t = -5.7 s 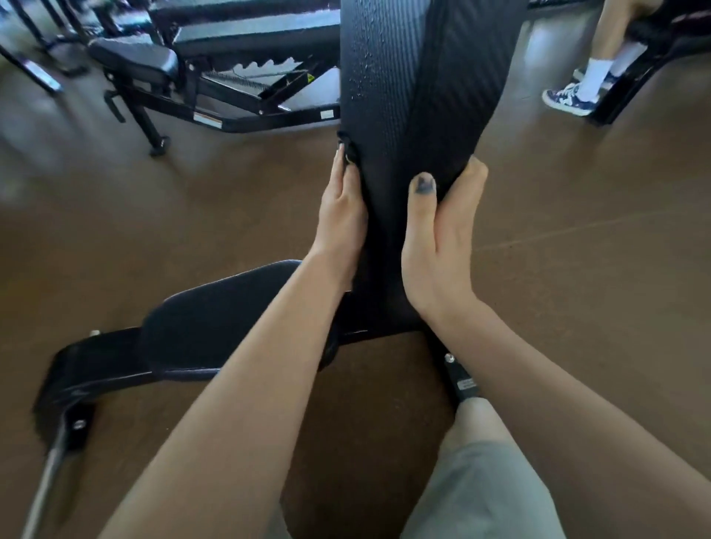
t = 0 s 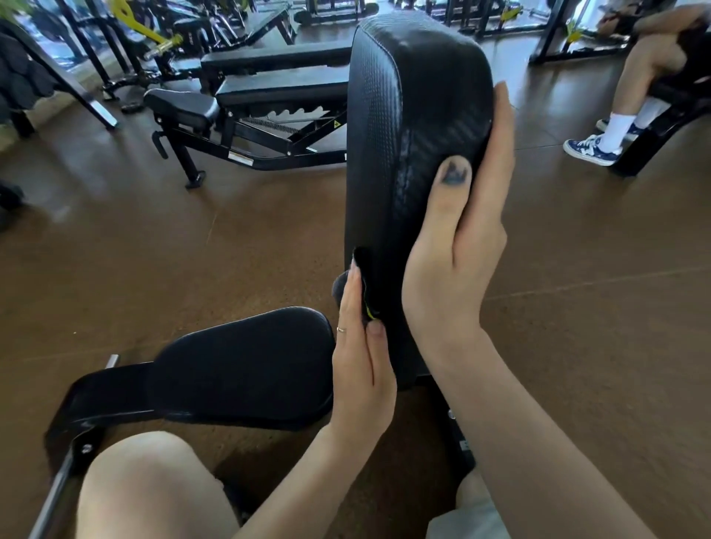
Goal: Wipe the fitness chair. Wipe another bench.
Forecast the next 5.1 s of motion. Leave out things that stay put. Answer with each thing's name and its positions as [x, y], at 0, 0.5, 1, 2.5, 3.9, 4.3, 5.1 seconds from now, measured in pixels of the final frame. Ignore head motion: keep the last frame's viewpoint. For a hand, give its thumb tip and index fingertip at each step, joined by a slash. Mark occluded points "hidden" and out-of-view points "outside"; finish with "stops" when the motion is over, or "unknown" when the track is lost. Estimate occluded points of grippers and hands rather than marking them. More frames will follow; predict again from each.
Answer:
folded gray and yellow cloth: hidden hidden [367, 386] hidden outside outside outside

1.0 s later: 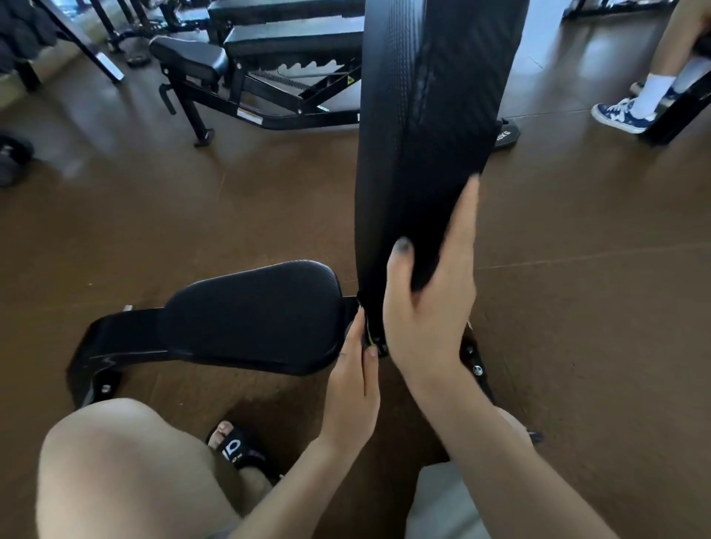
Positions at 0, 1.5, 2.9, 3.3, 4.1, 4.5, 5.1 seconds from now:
folded gray and yellow cloth: [372, 330] hidden outside outside outside outside outside

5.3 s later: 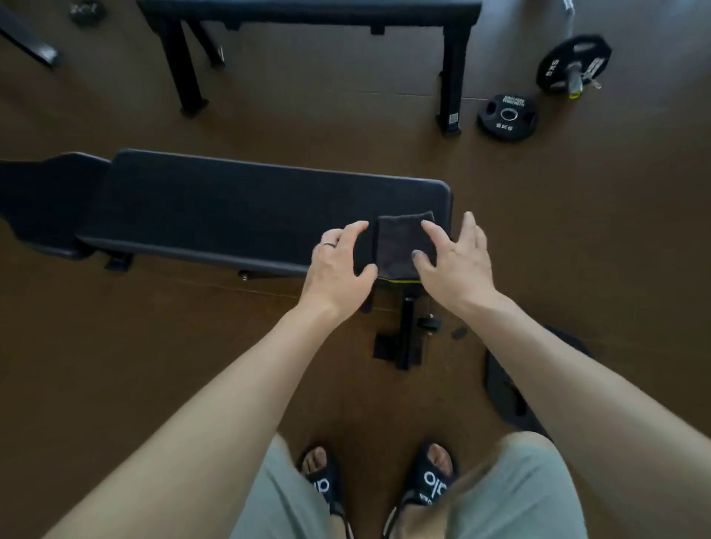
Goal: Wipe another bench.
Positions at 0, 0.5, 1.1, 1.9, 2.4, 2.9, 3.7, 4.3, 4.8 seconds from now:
folded gray and yellow cloth: [404, 247] [405, 244] [403, 250] [428, 232] [438, 230] [444, 235] [408, 269] [407, 268] [422, 267]
left hand: [372, 263]/[364, 222] [356, 233]/[352, 220] stops
right hand: [417, 249]/[424, 219] [383, 242]/[395, 215] [388, 246]/[397, 220] [418, 228]/[432, 207] [437, 229]/[454, 212] [443, 233]/[459, 221] [384, 271]/[403, 250] [390, 272]/[398, 250] [407, 265]/[425, 244]

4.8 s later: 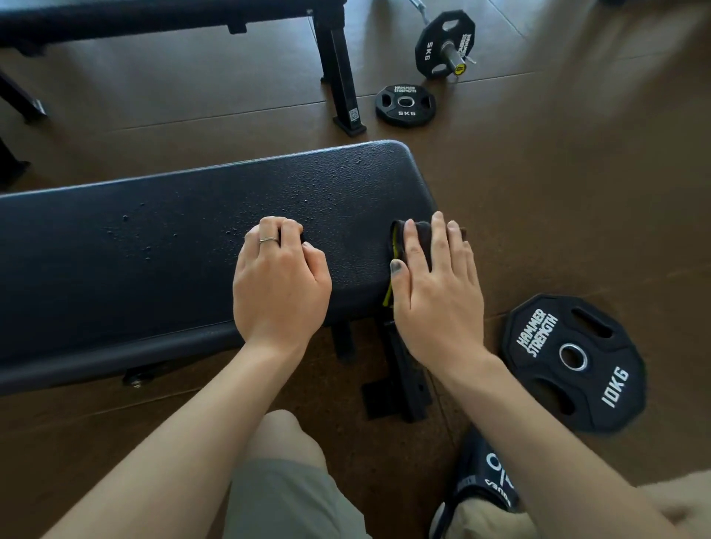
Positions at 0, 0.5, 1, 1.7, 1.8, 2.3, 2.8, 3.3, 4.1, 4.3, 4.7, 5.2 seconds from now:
folded gray and yellow cloth: [422, 258] [406, 239] [348, 216] [323, 173] [325, 170] [418, 219] [397, 200] [291, 244] [281, 288] [297, 284] [311, 275] [254, 260]
left hand: [302, 245]/[292, 237] [303, 246]/[293, 237] [299, 245]/[292, 235] [298, 246]/[291, 235] [297, 246]/[291, 234] [302, 248]/[295, 237] [287, 239]/[286, 230] [142, 240]/[150, 275] [141, 247]/[152, 261] [135, 244]/[147, 262] [119, 248]/[141, 268] [122, 248]/[143, 270]
right hand: [401, 261]/[411, 224] [381, 237]/[390, 197] [318, 225]/[315, 186] [295, 168]/[287, 141] [307, 156]/[300, 140] [413, 208]/[436, 185] [369, 198]/[385, 167] [248, 251]/[259, 207] [285, 322]/[246, 281] [305, 321]/[261, 286] [310, 311]/[279, 267] [231, 275]/[213, 233]

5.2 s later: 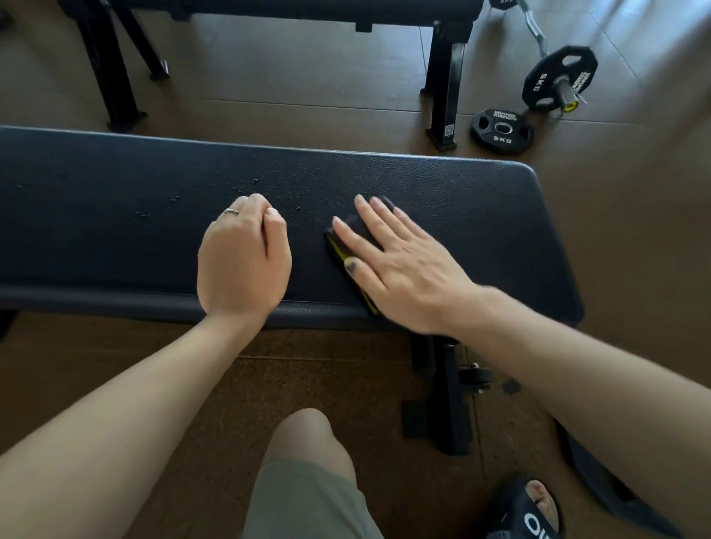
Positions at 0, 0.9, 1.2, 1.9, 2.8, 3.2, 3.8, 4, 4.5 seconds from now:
folded gray and yellow cloth: [373, 250] [348, 189] [320, 180] [408, 180] [296, 241] [258, 242] [227, 268] [277, 269] [192, 187]
left hand: [263, 208]/[271, 233] [265, 209]/[276, 236] [261, 211]/[272, 239] [261, 211]/[273, 240] [145, 196]/[169, 206] [140, 191]/[169, 202] [106, 194]/[152, 204] [107, 196]/[152, 205] [94, 201]/[126, 212]
right hand: [352, 259]/[339, 215] [325, 191]/[317, 159] [309, 184]/[298, 155] [393, 188]/[384, 156] [278, 266]/[255, 226] [236, 259]/[217, 222] [217, 309]/[184, 263] [271, 312]/[240, 264] [156, 201]/[145, 170]

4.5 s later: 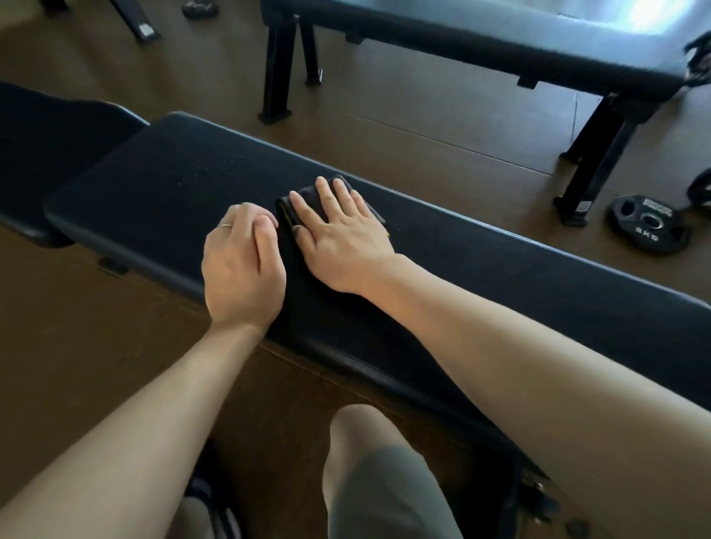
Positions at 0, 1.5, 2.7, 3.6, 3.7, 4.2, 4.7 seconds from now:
folded gray and yellow cloth: [330, 217] [398, 223] [285, 284] [261, 198] [294, 188] [333, 181] [300, 253]
left hand: [253, 217]/[271, 228] [271, 220]/[284, 241] [182, 219]/[204, 218] [175, 222]/[195, 212] [174, 221]/[195, 213] [181, 217]/[202, 212] [183, 223]/[203, 215]
right hand: [297, 223]/[295, 189] [370, 231]/[373, 194] [262, 318]/[250, 268] [239, 204]/[234, 175] [270, 186]/[265, 160] [310, 176]/[321, 151] [285, 262]/[271, 223]

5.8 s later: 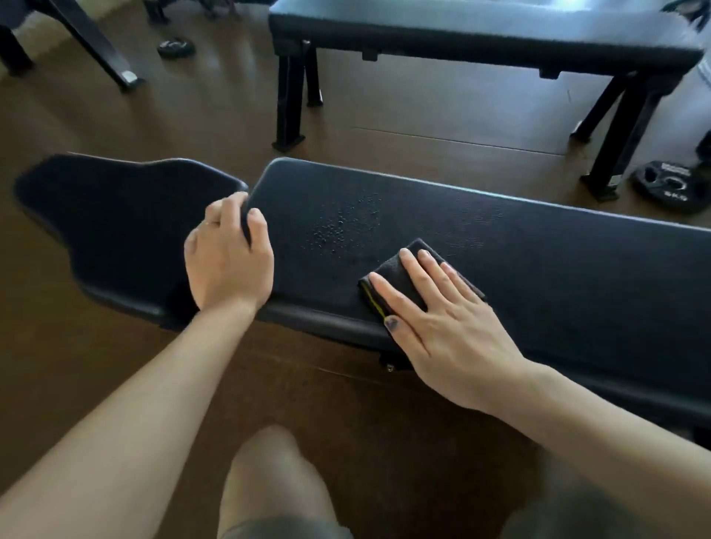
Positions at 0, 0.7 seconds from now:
folded gray and yellow cloth: [417, 291] [340, 289]
left hand: [249, 210]/[243, 197] [236, 218]/[246, 209]
right hand: [391, 310]/[376, 260] [322, 315]/[308, 268]

